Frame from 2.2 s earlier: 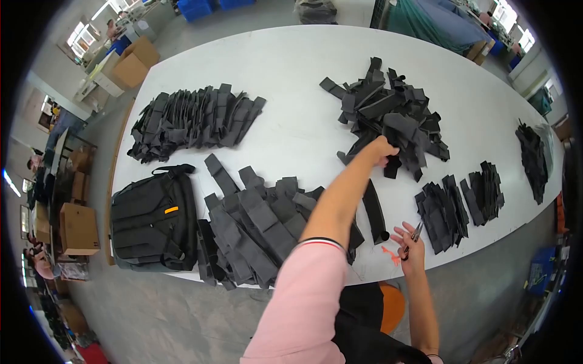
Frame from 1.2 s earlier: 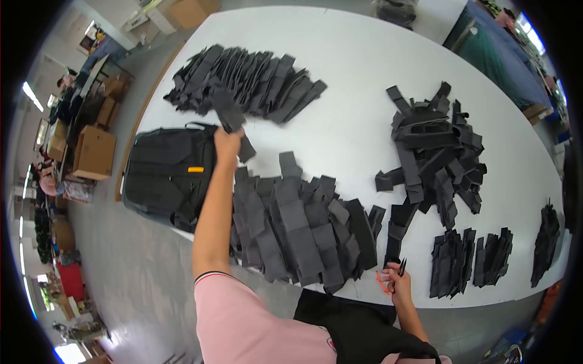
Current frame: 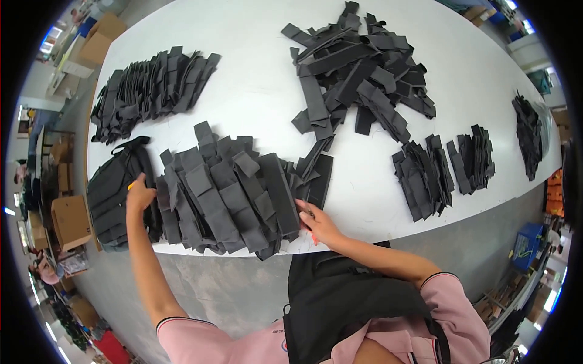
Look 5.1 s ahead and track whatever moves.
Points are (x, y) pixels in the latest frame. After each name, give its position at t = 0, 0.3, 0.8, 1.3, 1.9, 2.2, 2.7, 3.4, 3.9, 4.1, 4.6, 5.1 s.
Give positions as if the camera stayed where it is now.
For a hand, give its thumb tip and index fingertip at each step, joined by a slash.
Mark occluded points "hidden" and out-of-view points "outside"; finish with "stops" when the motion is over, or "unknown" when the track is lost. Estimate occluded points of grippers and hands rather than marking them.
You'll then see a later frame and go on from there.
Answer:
thread snips with orange ribbon: (310, 216) (338, 168) (364, 129) (339, 194) (314, 194) (273, 207) (352, 205) (443, 199) hidden hidden hidden hidden
dark gray fabric strap with loops: (209, 148) (209, 148) (209, 148) (204, 147) (146, 196) hidden hidden hidden hidden hidden hidden hidden
black fabric strap: (318, 185) (318, 193) (318, 193) (318, 193) (309, 183) (292, 188) (310, 194) (317, 203) stops
black fabric strap: (317, 153) (317, 153) (349, 134) (350, 144) stops
large stack of dark fabric straps: (228, 196) (228, 196) (228, 196) (228, 196) (228, 196) (222, 201) (243, 202) (231, 199) stops
small stack of dark fabric straps: (474, 160) (474, 160) (474, 160) (474, 160) (474, 160) (474, 160) (474, 160) (474, 160) (474, 160) (472, 152) (449, 156) (470, 172)
left hand: (153, 191)/(143, 172) (198, 131)/(185, 113) (203, 125)/(205, 106) (201, 129)/(197, 120) (150, 160)/(152, 127) (153, 192)/(138, 179) (242, 232)/(231, 196) (395, 211)/(399, 194) (400, 215)/(405, 195) (401, 215)/(403, 195) (405, 216)/(409, 196) (406, 211)/(411, 192)
right hand: (301, 216)/(298, 205) (328, 167)/(325, 156) (354, 134)/(352, 128) (329, 197)/(334, 183) (297, 210)/(317, 174) (260, 224)/(277, 195) (304, 213)/(304, 198) (439, 202)/(441, 194) (450, 183)/(449, 174) (488, 150)/(486, 147) (468, 161)/(468, 157) (467, 222)/(462, 219)

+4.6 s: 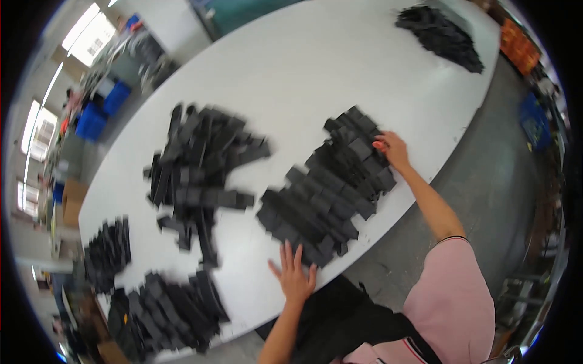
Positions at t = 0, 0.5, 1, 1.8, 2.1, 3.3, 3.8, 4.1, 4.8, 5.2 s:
thread snips with orange ribbon: hidden hidden hidden (320, 275) (323, 276) (330, 258) (288, 294) (292, 283) (293, 277) (293, 295)
dark gray fabric strap with loops: (287, 235) (287, 235) (287, 235) (287, 235) (287, 235) (277, 262) (263, 284) (262, 292) (280, 288) (278, 316)
black fabric strap: (212, 296) (212, 296) (212, 296) (201, 286) (206, 283) (209, 292) stops
small stack of dark fabric straps: (355, 157) (366, 162) stops
left hand: (314, 265)/(299, 246) (309, 261)/(293, 243) (308, 253)/(296, 239) (222, 289)/(214, 278) (231, 280)/(222, 270) (278, 266)/(275, 252) (263, 282)/(271, 269) (268, 297)/(266, 277) (276, 293)/(274, 284) (258, 295)/(276, 299)
right hand: (381, 142)/(378, 137) (413, 217)/(409, 215) (359, 277)/(355, 275) (312, 279)/(310, 280) (309, 280)/(310, 280) (321, 258)/(320, 251) (276, 300)/(274, 289) (280, 294)/(279, 284) (296, 282)/(285, 272) (290, 311)/(286, 301)

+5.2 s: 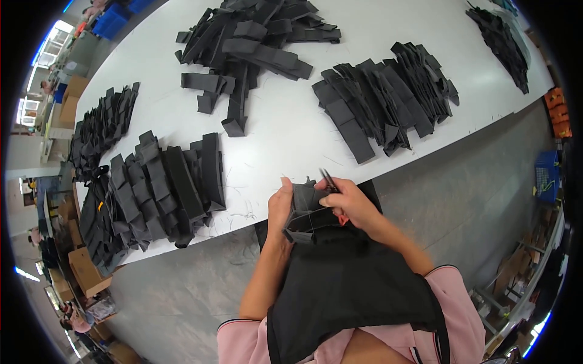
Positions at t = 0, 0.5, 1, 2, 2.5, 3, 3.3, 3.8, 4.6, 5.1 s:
thread snips with orange ribbon: (330, 183) (317, 200) (313, 198) (313, 212) (313, 212) (313, 209) (331, 193) (329, 199) (320, 204) (315, 204)
dark gray fabric strap with loops: (306, 207) (296, 212) (299, 211) (290, 219) (285, 220) (284, 217) (285, 205) (293, 191) (282, 186) (281, 182)
left hand: (285, 176)/(304, 187) (277, 178)/(298, 196) (280, 178)/(300, 195) (283, 180)/(303, 200) (283, 181)/(303, 201) (281, 184)/(301, 199) (279, 186)/(293, 194) (304, 219)/(298, 191) (303, 208)/(283, 183) (303, 205)/(283, 180)
right hand: (322, 203)/(316, 191) (326, 205)/(314, 188) (324, 200)/(316, 187) (325, 212)/(313, 203) (326, 211)/(314, 204) (323, 209)/(311, 204) (339, 201)/(332, 192) (316, 203)/(311, 196) (329, 214)/(322, 199) (327, 211)/(322, 198)

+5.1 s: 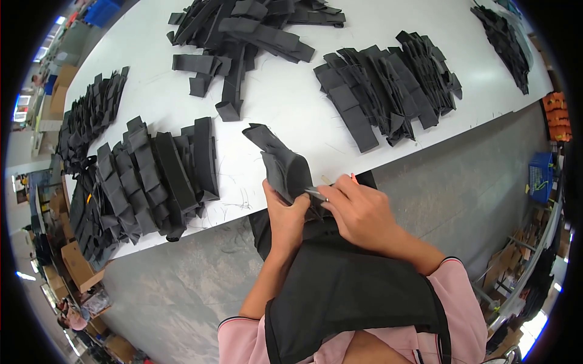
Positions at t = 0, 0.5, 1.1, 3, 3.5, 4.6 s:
thread snips with orange ribbon: (319, 195) (312, 192) (313, 173) (302, 214) (302, 218) (327, 185)
dark gray fabric strap with loops: (286, 171) (272, 164) (272, 164) (255, 169) (260, 172) (266, 170)
left hand: (304, 195)/(282, 168) (276, 165)/(281, 147) (267, 162)/(287, 150) (234, 169)/(253, 143) (239, 171)/(257, 146) (247, 178)/(271, 163)
right hand: (330, 202)/(326, 188) (317, 200)/(314, 190) (311, 182)/(312, 170) (306, 218)/(301, 207) (307, 219)/(302, 211) (327, 193)/(327, 179)

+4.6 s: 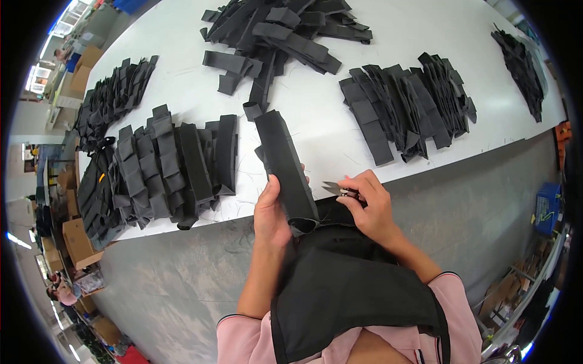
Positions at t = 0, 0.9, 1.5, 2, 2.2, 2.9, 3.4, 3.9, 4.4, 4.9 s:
thread snips with orange ribbon: (343, 191) (331, 202) (332, 207) (340, 208) (334, 209) (305, 222) (310, 216) (331, 186) (335, 180) (341, 184)
dark gray fabric strap with loops: (286, 170) (296, 179) (300, 179) (302, 181) (295, 181) (289, 190) (293, 183) (297, 190) (299, 197) (300, 198)
left hand: (268, 175)/(291, 164) (280, 177)/(301, 173) (285, 179)/(305, 177) (289, 180)/(306, 176) (281, 180)/(299, 186) (298, 179)/(302, 199) (278, 175)/(314, 175) (288, 180)/(301, 174) (292, 186)/(306, 185) (292, 188)/(307, 188)
right hand: (342, 199)/(343, 185) (337, 206)/(333, 196) (340, 211)/(337, 202) (343, 211)/(343, 201) (337, 215)/(335, 203) (308, 228)/(306, 216) (304, 221)/(307, 202) (333, 193)/(330, 177) (338, 184)/(334, 171) (339, 189)/(338, 174)

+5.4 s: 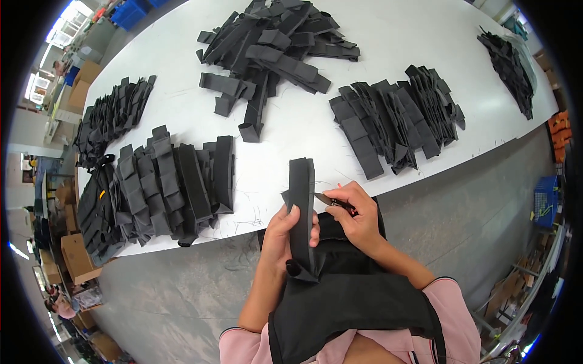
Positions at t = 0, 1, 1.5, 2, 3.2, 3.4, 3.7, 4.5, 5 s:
thread snips with orange ribbon: (335, 203) (335, 176) (330, 182) (330, 182) (332, 183) (335, 184) (332, 174) (336, 205) (335, 206)
dark gray fabric strap with loops: (302, 217) (312, 220) (312, 219) (309, 221) (298, 198) (300, 197) (301, 197) (311, 211) (309, 213)
left hand: (292, 204)/(309, 202) (306, 204)/(319, 197) (300, 198)/(311, 172) (308, 201)/(305, 175) (312, 206)/(303, 181) (313, 206)/(305, 181) (315, 206)/(306, 181) (317, 206)/(314, 196) (316, 209)/(307, 193)
right hand: (329, 208)/(328, 195) (319, 187)/(319, 176) (329, 188)/(328, 172) (324, 185)/(324, 171) (334, 189)/(333, 176) (335, 191)/(337, 178) (336, 185)/(334, 172) (337, 211)/(338, 197) (335, 210)/(335, 198)

